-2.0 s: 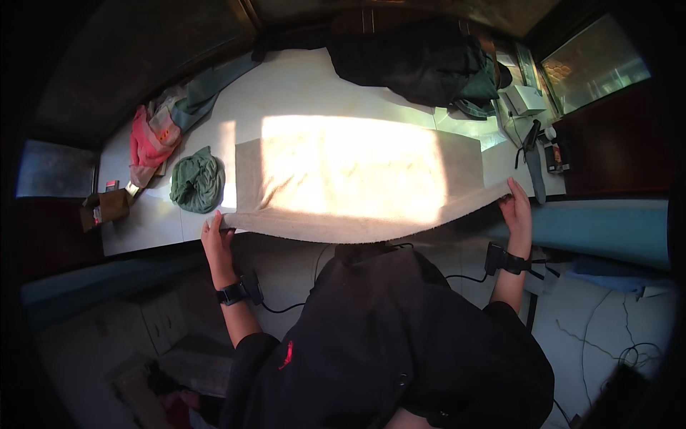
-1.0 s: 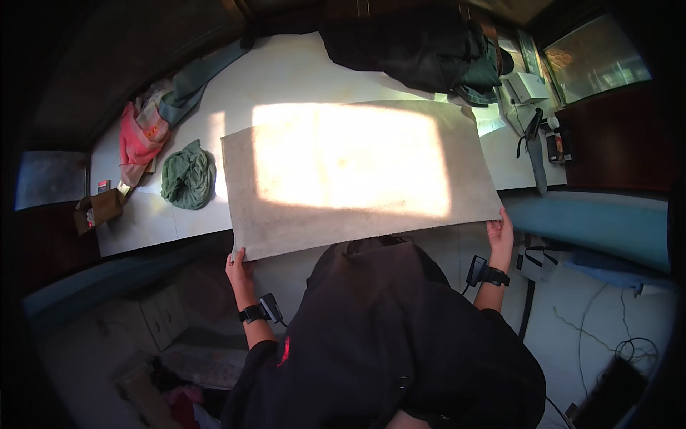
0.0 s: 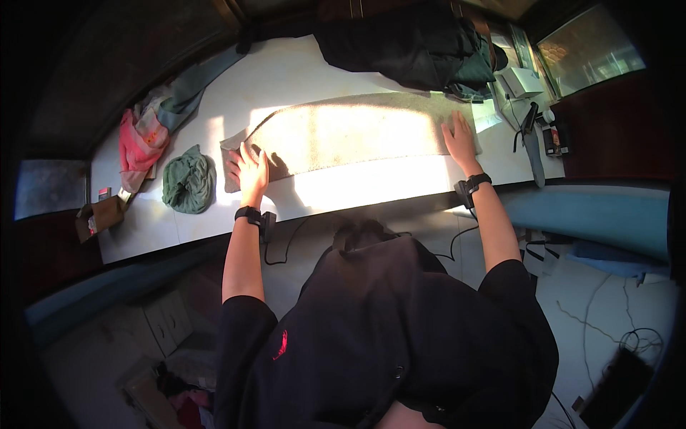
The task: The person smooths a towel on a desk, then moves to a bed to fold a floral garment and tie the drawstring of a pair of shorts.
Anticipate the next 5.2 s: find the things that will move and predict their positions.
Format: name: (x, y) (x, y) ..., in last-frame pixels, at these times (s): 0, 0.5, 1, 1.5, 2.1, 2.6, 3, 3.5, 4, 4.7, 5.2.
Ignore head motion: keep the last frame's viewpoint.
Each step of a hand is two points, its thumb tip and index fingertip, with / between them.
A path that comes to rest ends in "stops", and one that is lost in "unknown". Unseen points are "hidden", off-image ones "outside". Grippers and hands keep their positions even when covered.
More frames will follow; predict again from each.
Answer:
beige towel: (348, 131) (353, 131) (350, 125) (357, 144) (358, 148) (353, 134) (351, 119) (347, 113) (355, 146) (367, 154) (371, 153)
left hand: (265, 151)/(241, 142) (269, 146)/(248, 133) (273, 155)/(249, 145) (284, 185)/(262, 174) (351, 148)/(339, 127) unknown
right hand: (441, 124)/(451, 108) (434, 125)/(439, 106) (435, 121)/(440, 103) (447, 145)/(452, 126) (359, 154)/(355, 132) (355, 138)/(352, 117) (349, 123)/(346, 105) (346, 115)/(341, 97) (357, 154)/(352, 131) (430, 134)/(435, 114) (458, 149)/(461, 129)

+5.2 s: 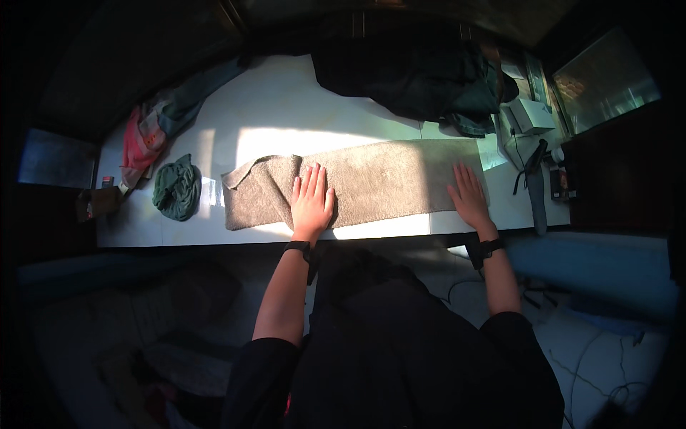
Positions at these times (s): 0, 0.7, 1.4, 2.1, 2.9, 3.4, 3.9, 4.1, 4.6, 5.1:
beige towel: (354, 186) (355, 193) (344, 186) (282, 190) (278, 174) (234, 194) hidden hidden hidden hidden
left hand: (332, 188)/(322, 166) (343, 192)/(332, 167) (311, 200)/(296, 182) (307, 204)/(299, 186) (280, 233)/(274, 215) (253, 339)/(256, 338) (324, 358)/(323, 360) (303, 362)/(303, 362) (260, 352)/(260, 350) (225, 398)/(224, 400)
right hand: (451, 188)/(457, 166) (453, 201)/(462, 179) (462, 189)/(488, 183) (314, 211)/(310, 190) (321, 181)/(316, 161) (238, 240)/(242, 218) (200, 289)/(201, 282) (187, 291)/(188, 285) (187, 314)/(190, 309) (189, 383)/(190, 384)

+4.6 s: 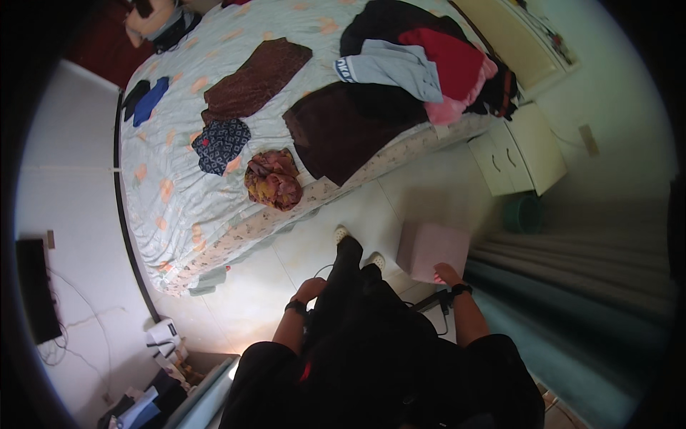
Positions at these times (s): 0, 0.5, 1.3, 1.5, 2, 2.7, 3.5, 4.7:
left hand: (328, 278)/(331, 276) (345, 192)/(347, 178) (340, 179)/(344, 166) (343, 181)/(346, 171) (345, 152)/(349, 139) (355, 163)/(346, 149) (389, 171)/(377, 158) (387, 166)/(383, 159)
right hand: (437, 265)/(435, 268) (410, 176)/(410, 167) (368, 176)/(362, 169) (367, 177)/(364, 171) (377, 150)/(375, 139) (370, 133)/(367, 125) (382, 124)/(373, 118) (403, 136)/(393, 129)

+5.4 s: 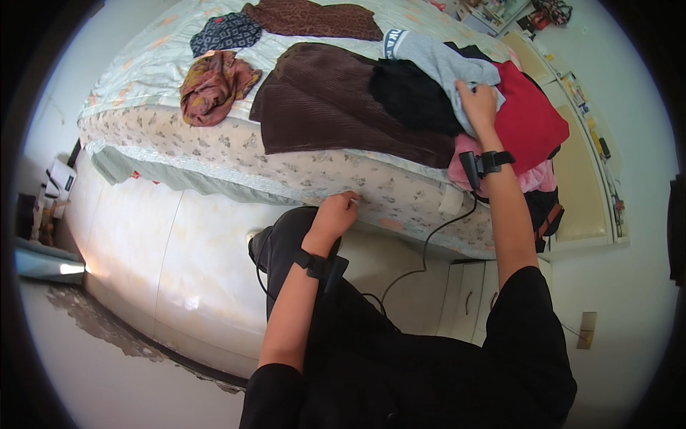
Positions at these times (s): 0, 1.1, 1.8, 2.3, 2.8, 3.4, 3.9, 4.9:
grey sweatshirt with blue trim: (456, 71) (421, 89) (431, 94) stops
left hand: (352, 199)/(355, 193) (268, 277)/(272, 284) (256, 239)/(257, 258) (330, 224)/(325, 244) (245, 215)/(272, 241) (377, 287)/(391, 303) (235, 215)/(237, 200) (311, 351)/(296, 344)
right hand: (460, 74)/(477, 84) (417, 148)/(448, 115) (334, 227)/(334, 226) (335, 222)/(342, 230) (339, 314)/(357, 319) (415, 316)/(416, 333) (513, 286)/(516, 242) (359, 323)/(353, 326)

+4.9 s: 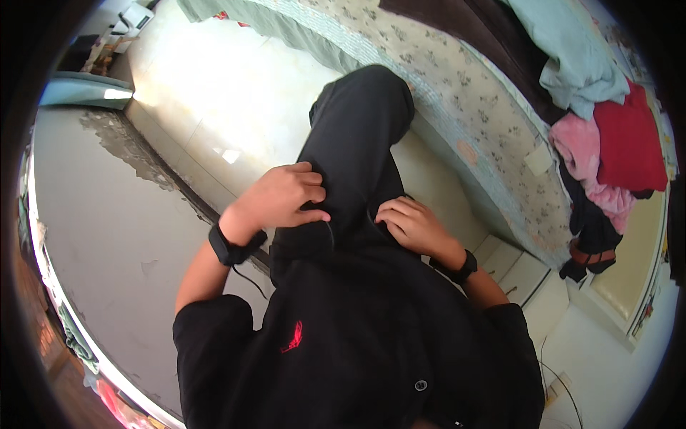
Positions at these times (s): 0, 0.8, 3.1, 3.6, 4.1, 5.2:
left hand: (322, 215)/(310, 198) (297, 208)/(297, 215) outside (355, 15)/(364, 13) (295, 10)/(304, 8) (234, 95)/(242, 82)
right hand: (389, 214)/(381, 214) (358, 221)/(357, 211) (297, 115)/(327, 87) (310, 116)/(325, 109) (310, 127)/(323, 106) unknown

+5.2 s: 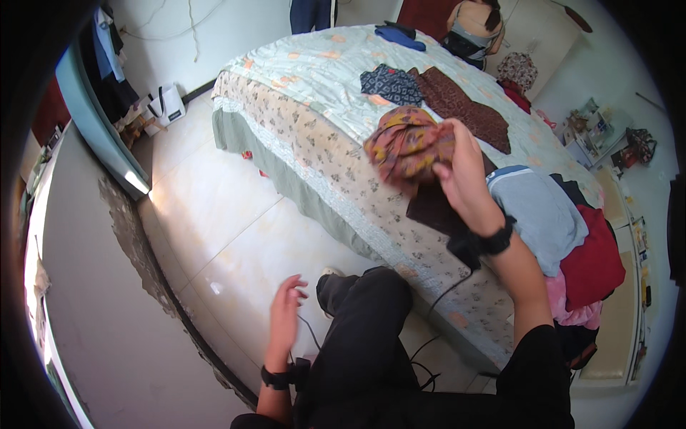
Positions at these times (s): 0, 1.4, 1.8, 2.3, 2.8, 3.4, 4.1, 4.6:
pink and yellow floral garment: (409, 146) (406, 305) (359, 332) (364, 326) (375, 315) (373, 316) (371, 309) (371, 303)
left hand: (297, 288)/(302, 276) (194, 269)/(173, 244) (222, 316)/(215, 300) (319, 319)/(320, 302) (373, 345)/(395, 325) (393, 399)/(407, 365) (347, 325)/(357, 318) (329, 320)/(345, 312)
right hand: (453, 125)/(438, 130) (597, 275)/(588, 271) (440, 343)/(436, 336) (399, 357)/(402, 343) (396, 355)/(403, 340) (408, 353)/(412, 350) (406, 328)/(412, 302) (442, 291)/(435, 288)

